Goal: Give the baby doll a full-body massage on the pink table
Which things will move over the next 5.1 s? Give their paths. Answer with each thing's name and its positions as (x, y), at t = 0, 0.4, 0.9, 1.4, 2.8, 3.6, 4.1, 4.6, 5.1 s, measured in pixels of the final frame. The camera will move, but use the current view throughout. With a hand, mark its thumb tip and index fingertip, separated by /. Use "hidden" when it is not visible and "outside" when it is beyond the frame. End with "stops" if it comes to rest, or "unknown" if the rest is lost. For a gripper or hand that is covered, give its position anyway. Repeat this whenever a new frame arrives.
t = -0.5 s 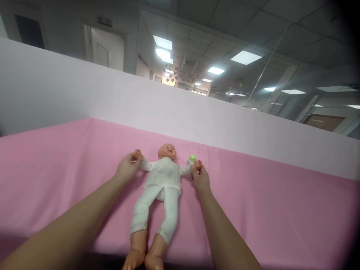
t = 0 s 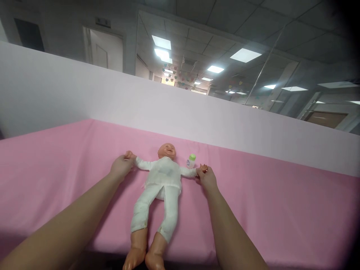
left hand: (136, 158)/(133, 159) (155, 171)/(157, 167) (144, 158)/(141, 159) (139, 156)/(135, 157) (145, 159)/(142, 156) (147, 160)/(144, 160) (137, 158)/(133, 158) (157, 174)/(159, 169) (137, 156)/(133, 158)
right hand: (196, 169)/(201, 167) (178, 177)/(174, 170) (197, 164)/(201, 158) (198, 168)/(205, 164) (195, 166)/(200, 162) (193, 166)/(199, 158) (198, 168)/(204, 166) (177, 178)/(173, 171) (199, 164)/(203, 160)

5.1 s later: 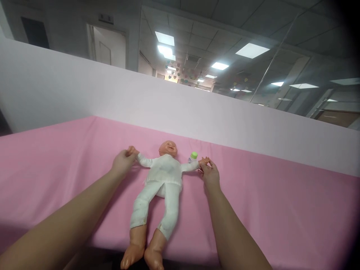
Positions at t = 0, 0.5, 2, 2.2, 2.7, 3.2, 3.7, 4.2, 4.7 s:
left hand: (138, 153)/(135, 155) (144, 156)/(140, 155) (144, 157)/(142, 153) (156, 169)/(158, 165) (153, 163)/(155, 160) (133, 163)/(131, 156) (148, 205)/(163, 183) (157, 168)/(164, 161) (158, 178)/(166, 166)
right hand: (201, 162)/(205, 159) (199, 165)/(206, 161) (196, 165)/(202, 159) (182, 173)/(180, 166) (182, 171)/(180, 163) (199, 167)/(203, 168) (198, 167)/(204, 165) (184, 166)/(182, 160) (188, 164)/(190, 158)

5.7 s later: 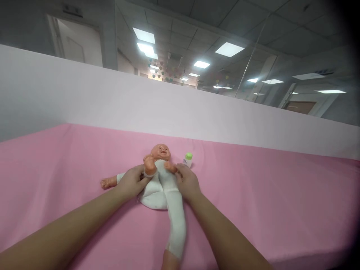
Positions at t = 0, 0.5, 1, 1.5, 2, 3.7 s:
left hand: (151, 175)/(152, 174) (153, 190)/(161, 178) (156, 208)/(174, 200) (154, 178)/(157, 177) (162, 209)/(174, 202) (161, 218)/(174, 211)
right hand: (179, 173)/(175, 165) (190, 165)/(192, 159) (198, 166)/(202, 164) (176, 175)/(168, 168) (196, 165)/(198, 163) (196, 167)/(200, 166)

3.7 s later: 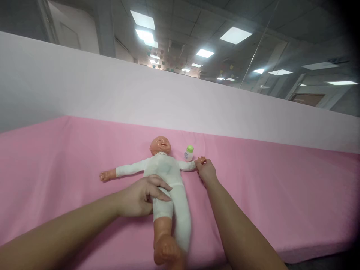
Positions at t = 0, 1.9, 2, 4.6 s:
left hand: (161, 210)/(174, 203) (153, 173)/(155, 167) (154, 177)/(157, 170) (141, 225)/(157, 209)
right hand: (197, 160)/(200, 159) (177, 169)/(172, 159) (179, 165)/(181, 156) (198, 163)/(199, 156)

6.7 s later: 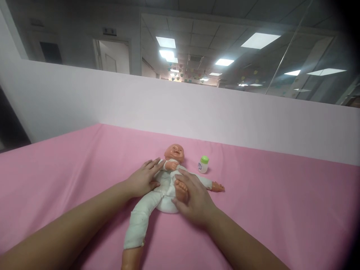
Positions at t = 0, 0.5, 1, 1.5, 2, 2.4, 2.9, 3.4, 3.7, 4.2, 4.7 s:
left hand: (157, 183)/(164, 162) (158, 181)/(150, 176) (159, 181)/(156, 158) (158, 179)/(159, 161) (158, 180)/(150, 173) (158, 180)/(158, 159) (158, 180)/(163, 162) unknown
right hand: (177, 198)/(176, 178) (157, 259)/(160, 245) (172, 225)/(171, 207) (179, 198)/(176, 189) (159, 268)/(166, 254) (174, 222)/(172, 210) (183, 188)/(181, 177) (160, 260)/(167, 254) (163, 252)/(160, 234) (180, 188)/(177, 176) (167, 253)/(167, 238)

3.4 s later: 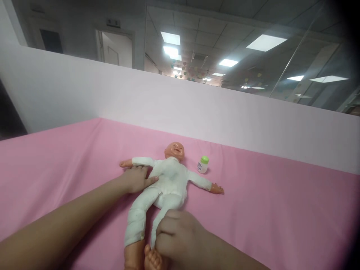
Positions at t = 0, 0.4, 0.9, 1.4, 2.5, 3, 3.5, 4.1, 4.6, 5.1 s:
right hand: (156, 259)/(164, 254) (160, 252)/(158, 234) (180, 187)/(177, 175) (164, 253)/(164, 238) (181, 188)/(179, 177) (164, 258)/(163, 243) (167, 244)/(162, 225) (185, 187)/(182, 180) (161, 264)/(170, 249) (169, 233)/(168, 215)

